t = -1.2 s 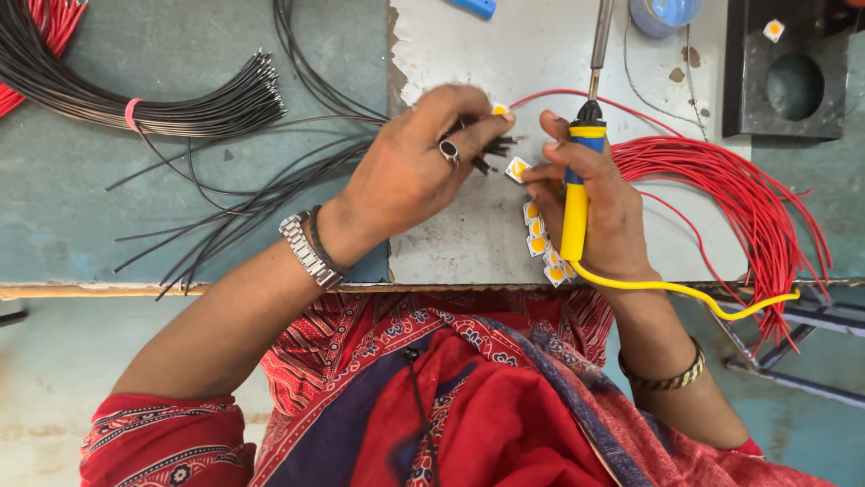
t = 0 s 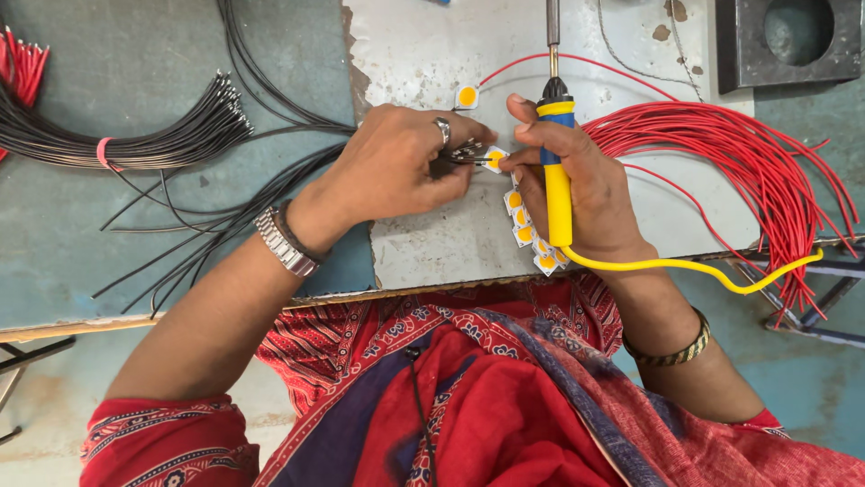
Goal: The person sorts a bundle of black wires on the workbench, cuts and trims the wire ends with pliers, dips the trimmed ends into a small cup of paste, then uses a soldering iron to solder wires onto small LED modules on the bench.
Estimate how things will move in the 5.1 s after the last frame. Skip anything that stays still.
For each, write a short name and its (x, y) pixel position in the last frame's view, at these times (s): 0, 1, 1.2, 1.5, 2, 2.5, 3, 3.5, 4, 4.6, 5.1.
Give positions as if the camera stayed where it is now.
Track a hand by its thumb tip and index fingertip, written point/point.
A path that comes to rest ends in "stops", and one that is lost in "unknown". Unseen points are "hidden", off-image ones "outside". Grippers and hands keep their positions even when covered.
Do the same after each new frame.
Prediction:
yellow and blue soldering iron: (556, 133) (736, 179) (684, 184) (659, 175) (648, 170) (664, 162) (645, 167) (692, 146) (589, 193) (551, 84) (579, 90)
loose bunch of black wires: (277, 189) (272, 191) (272, 190) (274, 189) (273, 189) (275, 187) (275, 189) (272, 187) (259, 193) (268, 198) (259, 202)
LED module with red lead: (495, 160) (498, 156) (501, 156) (503, 154) (501, 155) (503, 155) (503, 155) (500, 156) (459, 109) (473, 82) (473, 82)
bundle of red wires with LED modules: (683, 133) (683, 133) (683, 133) (683, 133) (683, 133) (683, 133) (683, 133) (683, 133) (683, 133) (651, 97) (675, 117)
left hand: (464, 169)/(480, 143) (467, 172)/(484, 148) (468, 172)/(486, 148) (467, 171)/(485, 149) (466, 172)/(486, 150) (467, 172)/(485, 150) (468, 174)/(487, 148) (467, 175)/(485, 148) (443, 100)/(427, 92) (470, 135)/(453, 135) (462, 130)/(458, 117)
right hand: (520, 170)/(529, 134) (773, 171)/(758, 153) (686, 169)/(693, 163) (652, 159)/(659, 158) (634, 156)/(642, 160) (656, 140)/(662, 146) (626, 146)/(636, 152) (687, 131)/(690, 129) (520, 272)/(559, 210) (510, 165)/(524, 99) (523, 161)/(556, 102)

